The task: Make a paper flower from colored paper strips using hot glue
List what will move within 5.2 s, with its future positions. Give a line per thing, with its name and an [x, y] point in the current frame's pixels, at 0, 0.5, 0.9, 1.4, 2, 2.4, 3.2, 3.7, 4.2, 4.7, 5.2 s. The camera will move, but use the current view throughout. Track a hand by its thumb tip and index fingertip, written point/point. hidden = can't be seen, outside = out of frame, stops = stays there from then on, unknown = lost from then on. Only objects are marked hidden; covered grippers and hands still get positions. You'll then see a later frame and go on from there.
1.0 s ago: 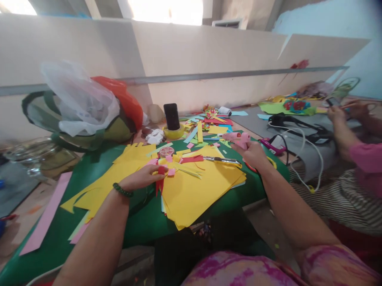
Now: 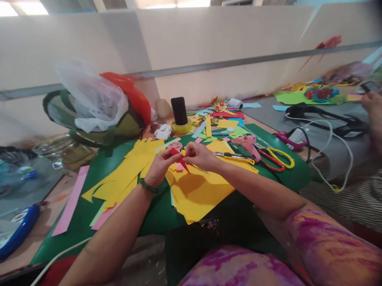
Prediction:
pink and yellow paper flower: [180, 167] [181, 162] [183, 161] [183, 161] [183, 160] [182, 159] [183, 159] [181, 160] [180, 161] stops
red notched paper ribbon: [181, 160] [188, 168] [189, 170] stops
left hand: [182, 154]/[181, 156] [173, 168]/[178, 165] [176, 170]/[184, 164] [175, 171]/[185, 169] [178, 171]/[185, 168] [179, 170]/[184, 167] [179, 170]/[185, 165] [173, 170]/[180, 167] [167, 171]/[177, 165] [167, 172]/[177, 163] [168, 157]/[168, 151]
right hand: [182, 159]/[188, 154] [192, 166]/[191, 163] [192, 169]/[191, 165] [190, 168]/[192, 165] [190, 150]/[195, 158] [194, 163]/[185, 166] [195, 162]/[189, 162] [192, 164]/[184, 167] [189, 164]/[184, 167] [189, 162]/[184, 164] [191, 153]/[185, 152]

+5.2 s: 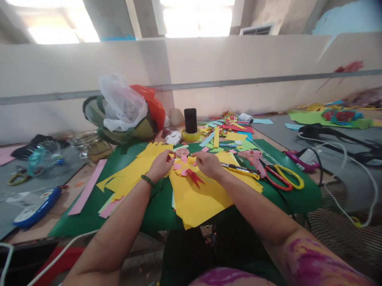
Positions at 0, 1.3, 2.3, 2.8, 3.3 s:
pink and yellow paper flower: [183, 165] [191, 146] [144, 123] [200, 172] [203, 176]
red notched paper ribbon: [194, 178] [187, 166] [143, 152] [178, 177] [181, 182]
right hand: [197, 160]/[191, 158] [196, 149]/[197, 137] [225, 162]/[226, 165] [248, 164]/[252, 164] [243, 178]/[236, 172]

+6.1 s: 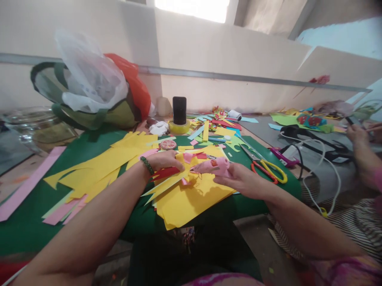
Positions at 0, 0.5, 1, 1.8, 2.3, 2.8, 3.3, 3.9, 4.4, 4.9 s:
pink hot glue gun: [214, 167] [269, 140] [251, 152] stops
pink and yellow paper flower: [189, 167] [185, 147] [174, 139] [165, 133] [169, 136] [176, 140] [176, 141] [176, 140] [177, 138] [179, 138]
red notched paper ribbon: [165, 173] [162, 161] [155, 154] [151, 153] [154, 155] [162, 160] [164, 161] [164, 160] [165, 160] [166, 159]
left hand: [185, 170]/[180, 165] [184, 153]/[179, 151] [174, 144]/[169, 143] [168, 139]/[164, 136] [169, 142]/[164, 138] [177, 146]/[171, 145] [179, 148]/[175, 147] [178, 148]/[175, 146] [180, 145]/[178, 142] [182, 145]/[180, 143]
right hand: [210, 177]/[216, 182] [248, 146]/[249, 151] [241, 158]/[250, 163] [201, 139]/[202, 142] [194, 139]/[194, 136] [184, 136]/[182, 137] [182, 142]/[180, 142] [183, 142]/[181, 143] [182, 134]/[186, 125] [181, 143]/[179, 131]

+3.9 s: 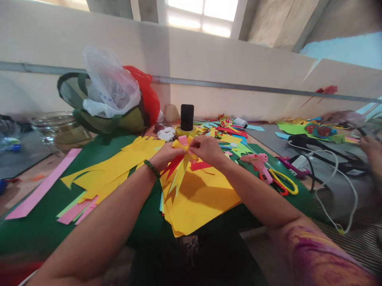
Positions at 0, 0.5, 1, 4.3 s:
pink hot glue gun: [257, 162] [257, 162] [257, 162] [253, 149]
pink and yellow paper flower: [184, 146] [186, 144] [188, 144] [195, 154]
red notched paper ribbon: [173, 165] [173, 165] [175, 164] [179, 140]
right hand: [191, 148]/[189, 149] [190, 141]/[194, 132] [189, 149]/[187, 137] [237, 159]/[234, 160]

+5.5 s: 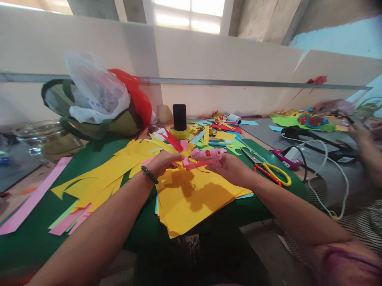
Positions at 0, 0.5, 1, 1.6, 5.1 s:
pink hot glue gun: hidden hidden [209, 159] [233, 148] [248, 152]
pink and yellow paper flower: [187, 154] [186, 153] [187, 155] [164, 134] [167, 133]
red notched paper ribbon: [173, 141] [173, 141] [175, 140] [143, 130] [146, 130]
left hand: [186, 157]/[180, 159] [185, 157]/[179, 157] [185, 156]/[176, 159] [165, 138]/[159, 139] [166, 137]/[161, 140]

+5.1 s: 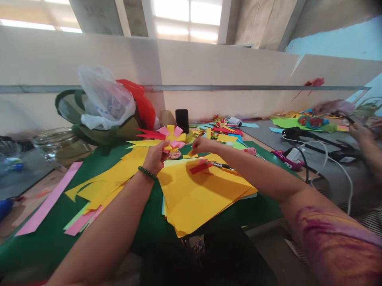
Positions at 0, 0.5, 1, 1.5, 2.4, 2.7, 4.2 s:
pink and yellow paper flower: [171, 137] [182, 143] stops
red notched paper ribbon: [152, 135] [162, 137] [167, 139] [169, 139] [167, 141] [164, 140] [162, 139]
small yellow paper petal: [190, 156] [195, 141] [193, 144] [190, 146] [190, 146] [192, 147] hidden
left hand: [171, 141]/[166, 144] [182, 146]/[175, 153] [184, 148]/[179, 157] [185, 149]/[178, 158] [189, 150]/[183, 156] [188, 149]/[183, 154] [187, 148]/[182, 152]
right hand: [190, 154]/[194, 153] [195, 140]/[196, 135] [190, 143]/[192, 142] [192, 146]/[190, 147] [191, 141]/[193, 142] [190, 141]/[191, 138] [190, 143]/[197, 144]

